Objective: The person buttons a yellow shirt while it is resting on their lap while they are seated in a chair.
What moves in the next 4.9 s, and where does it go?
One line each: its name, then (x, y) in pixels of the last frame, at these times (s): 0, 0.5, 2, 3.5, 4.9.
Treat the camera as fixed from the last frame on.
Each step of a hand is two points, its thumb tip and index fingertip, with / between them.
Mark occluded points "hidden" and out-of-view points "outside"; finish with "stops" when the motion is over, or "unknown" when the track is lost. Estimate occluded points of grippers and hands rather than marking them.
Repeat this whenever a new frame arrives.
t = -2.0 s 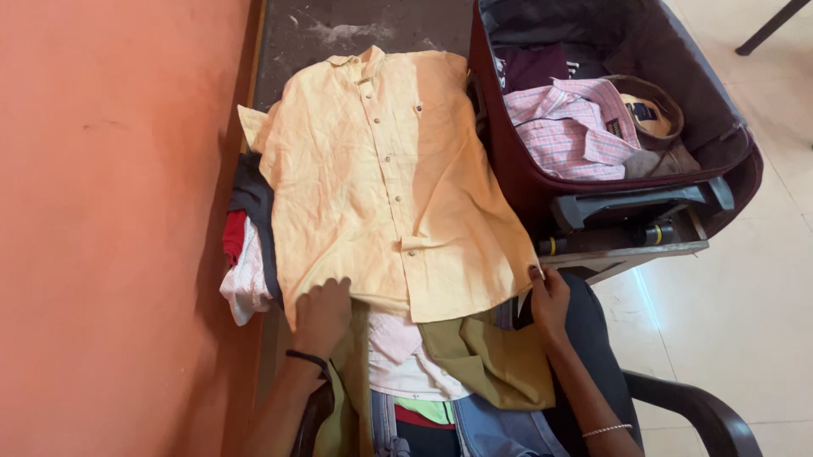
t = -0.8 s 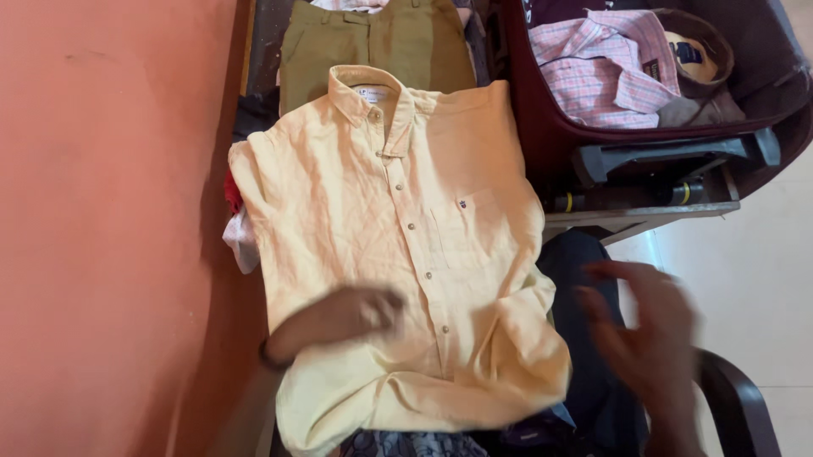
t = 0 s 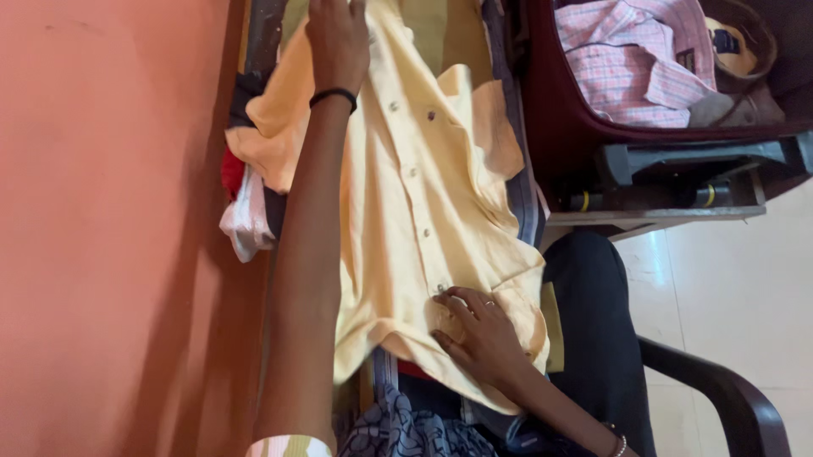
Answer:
yellow button-up shirt: (413, 203) (395, 206) (390, 221) (395, 222) (389, 228)
left hand: (358, 9)/outside (421, 303)/(403, 292) (442, 337)/(440, 329) (437, 347)/(433, 343) (446, 340)/(441, 334)
right hand: (435, 335)/(442, 305) (440, 330)/(456, 310) (453, 337)/(456, 324) (473, 361)/(476, 354) (455, 334)/(455, 322)

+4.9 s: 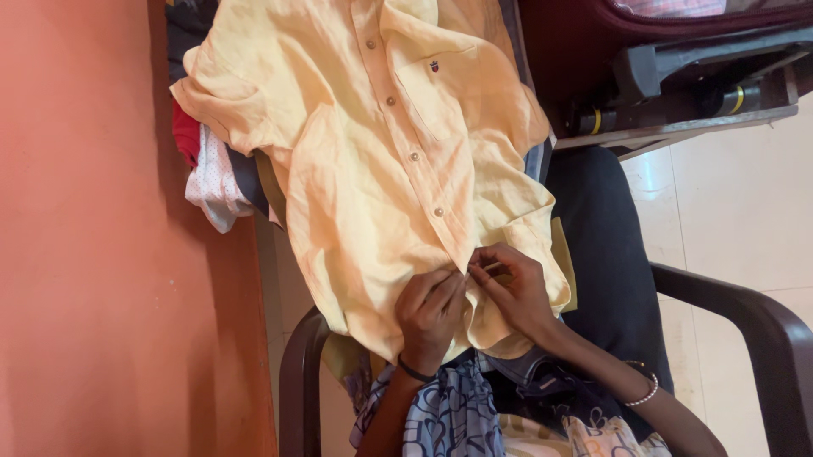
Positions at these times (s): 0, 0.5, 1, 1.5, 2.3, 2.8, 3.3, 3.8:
left hand: (464, 280)/(458, 274) (453, 282)/(451, 280) (458, 288)/(446, 263) (448, 235)/(432, 231) (450, 247)/(441, 239) (451, 252)/(438, 249) (449, 254)/(450, 249) (442, 260)/(436, 232)
right hand: (471, 272)/(471, 260) (470, 288)/(460, 268) (478, 272)/(480, 261) (479, 277)/(479, 275) (458, 242)/(458, 232) (457, 245)/(458, 240) (473, 252)/(461, 238) (475, 244)/(479, 230)

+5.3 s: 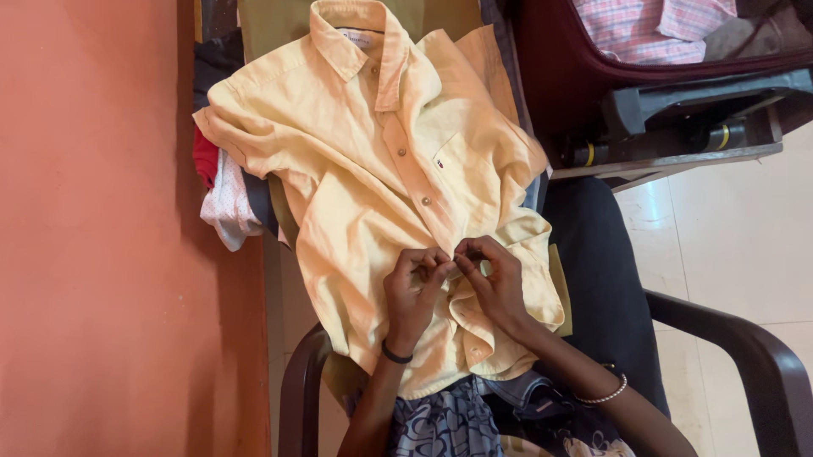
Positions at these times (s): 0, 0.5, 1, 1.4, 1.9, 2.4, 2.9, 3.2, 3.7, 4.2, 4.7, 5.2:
yellow button-up shirt: (406, 197) (407, 197) (410, 205) (410, 217) (412, 216) (410, 219) (413, 221) (412, 221) (415, 222) (417, 231) (416, 219) (418, 224)
left hand: (449, 263)/(436, 259) (445, 263)/(439, 263) (414, 274)/(409, 257) (418, 264)/(404, 270) (456, 263)/(449, 257) (455, 268)/(449, 265) (461, 273)/(457, 267) (458, 273)/(455, 265) (459, 275)/(458, 268) (410, 307)/(420, 289) (432, 251)/(418, 239) (454, 276)/(438, 261)
right hand: (457, 259)/(460, 251) (461, 262)/(451, 251) (473, 265)/(478, 255) (461, 289)/(468, 288) (467, 260)/(466, 246) (463, 273)/(464, 265) (472, 266)/(473, 261) (470, 267)/(469, 260) (474, 269)/(468, 257) (474, 274)/(481, 265) (461, 293)/(471, 293) (464, 276)/(457, 259)

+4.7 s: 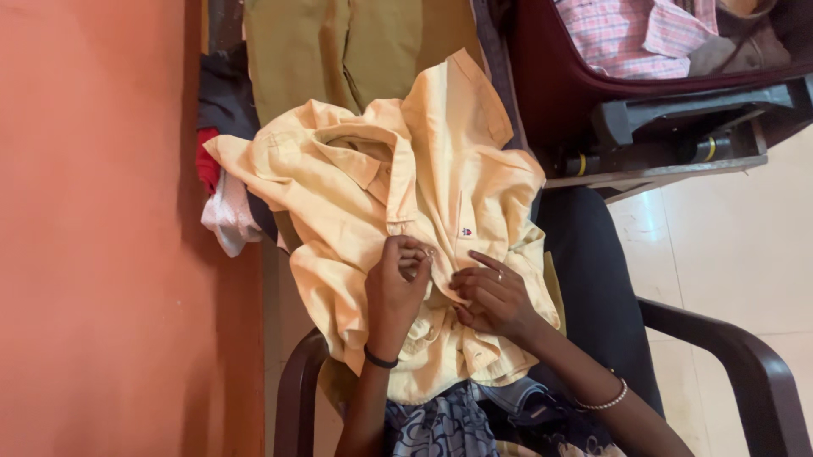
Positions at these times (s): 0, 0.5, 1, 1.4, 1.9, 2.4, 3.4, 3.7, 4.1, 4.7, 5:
yellow button-up shirt: (413, 226) (415, 231) (415, 235) (413, 234) (413, 235) (418, 221) (423, 242) (422, 234) (409, 236) (391, 256) (434, 307)
left hand: (428, 257)/(415, 245) (450, 281)/(434, 267) (455, 276)/(438, 265) (454, 276)/(439, 274) (453, 277)/(447, 279) (442, 262)/(415, 236) (399, 245)/(356, 213) (389, 221)/(366, 205) (341, 233)/(316, 215) (338, 233)/(303, 240) (327, 140)/(291, 145)
right hand: (457, 297)/(467, 298) (460, 282)/(453, 266) (461, 275)/(463, 268) (462, 273)/(462, 264) (466, 275)/(456, 264) (496, 242)/(493, 244) (565, 263)/(562, 253) (522, 267)/(516, 250) (514, 253)/(519, 235) (535, 238)/(511, 235) (534, 276)/(531, 264)

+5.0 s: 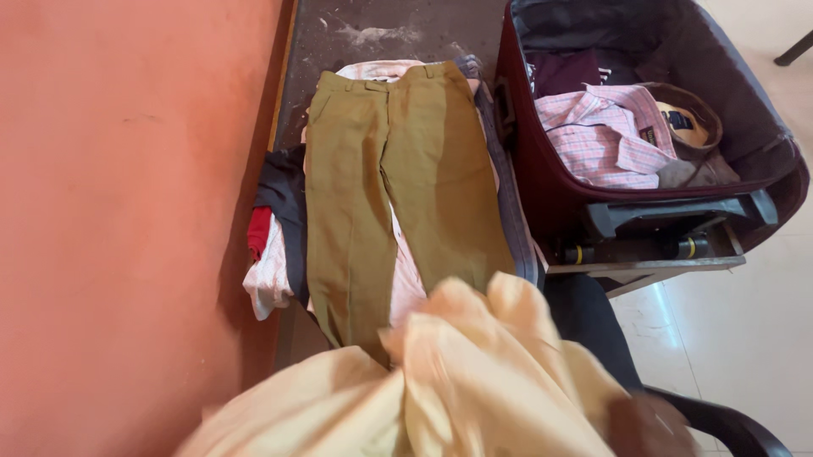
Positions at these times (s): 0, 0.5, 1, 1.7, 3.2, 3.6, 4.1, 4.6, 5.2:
yellow button-up shirt: (445, 387) (437, 264) (384, 241) (399, 230) (384, 269) (387, 287) (385, 290) (388, 300) (392, 319)
left hand: (358, 238)/(327, 241) (344, 125)/(315, 128) (342, 139)/(318, 141) (388, 299)/(361, 266) (401, 385)/(399, 372) (405, 397)/(399, 393) (410, 437)/(399, 425) (415, 438)/(399, 424) outside
right hand: (535, 359)/(532, 348) (611, 299)/(625, 281) (623, 317)/(621, 297) (512, 338)/(524, 321) (461, 409)/(459, 385) (453, 395)/(465, 399) (454, 426)/(455, 407) outside/(450, 436) outside/(446, 434)

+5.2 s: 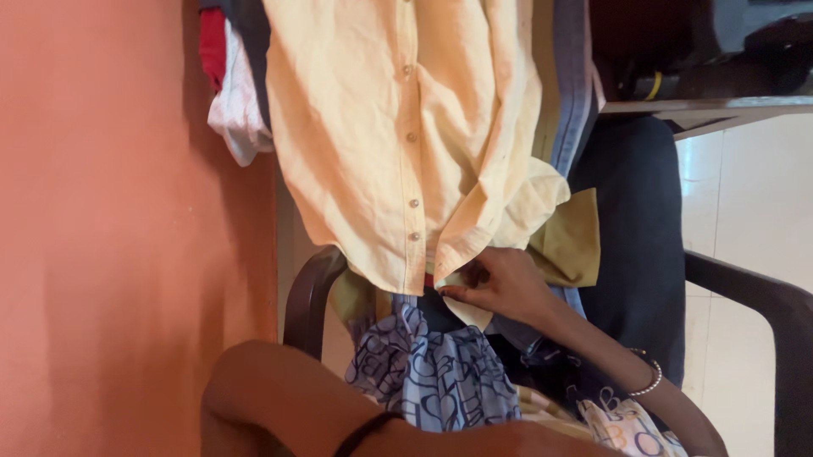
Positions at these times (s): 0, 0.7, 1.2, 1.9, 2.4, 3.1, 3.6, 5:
yellow button-up shirt: (406, 127) (395, 96) (416, 111) (413, 114) (413, 104) (402, 114) (402, 122) (415, 110)
left hand: outside/(519, 443) (519, 53)/(515, 42) (399, 26)/outside (415, 239)/(406, 228) (425, 240)/(429, 221) (439, 237)/(429, 237) (434, 236)/(423, 236) (411, 305)/(411, 297)
right hand: (449, 297)/(455, 262) (448, 294)/(459, 272) (478, 263)/(464, 246) (440, 260)/(459, 239) (453, 240)/(446, 237) (454, 242)/(446, 237) (451, 250)/(453, 238) (478, 293)/(471, 277)

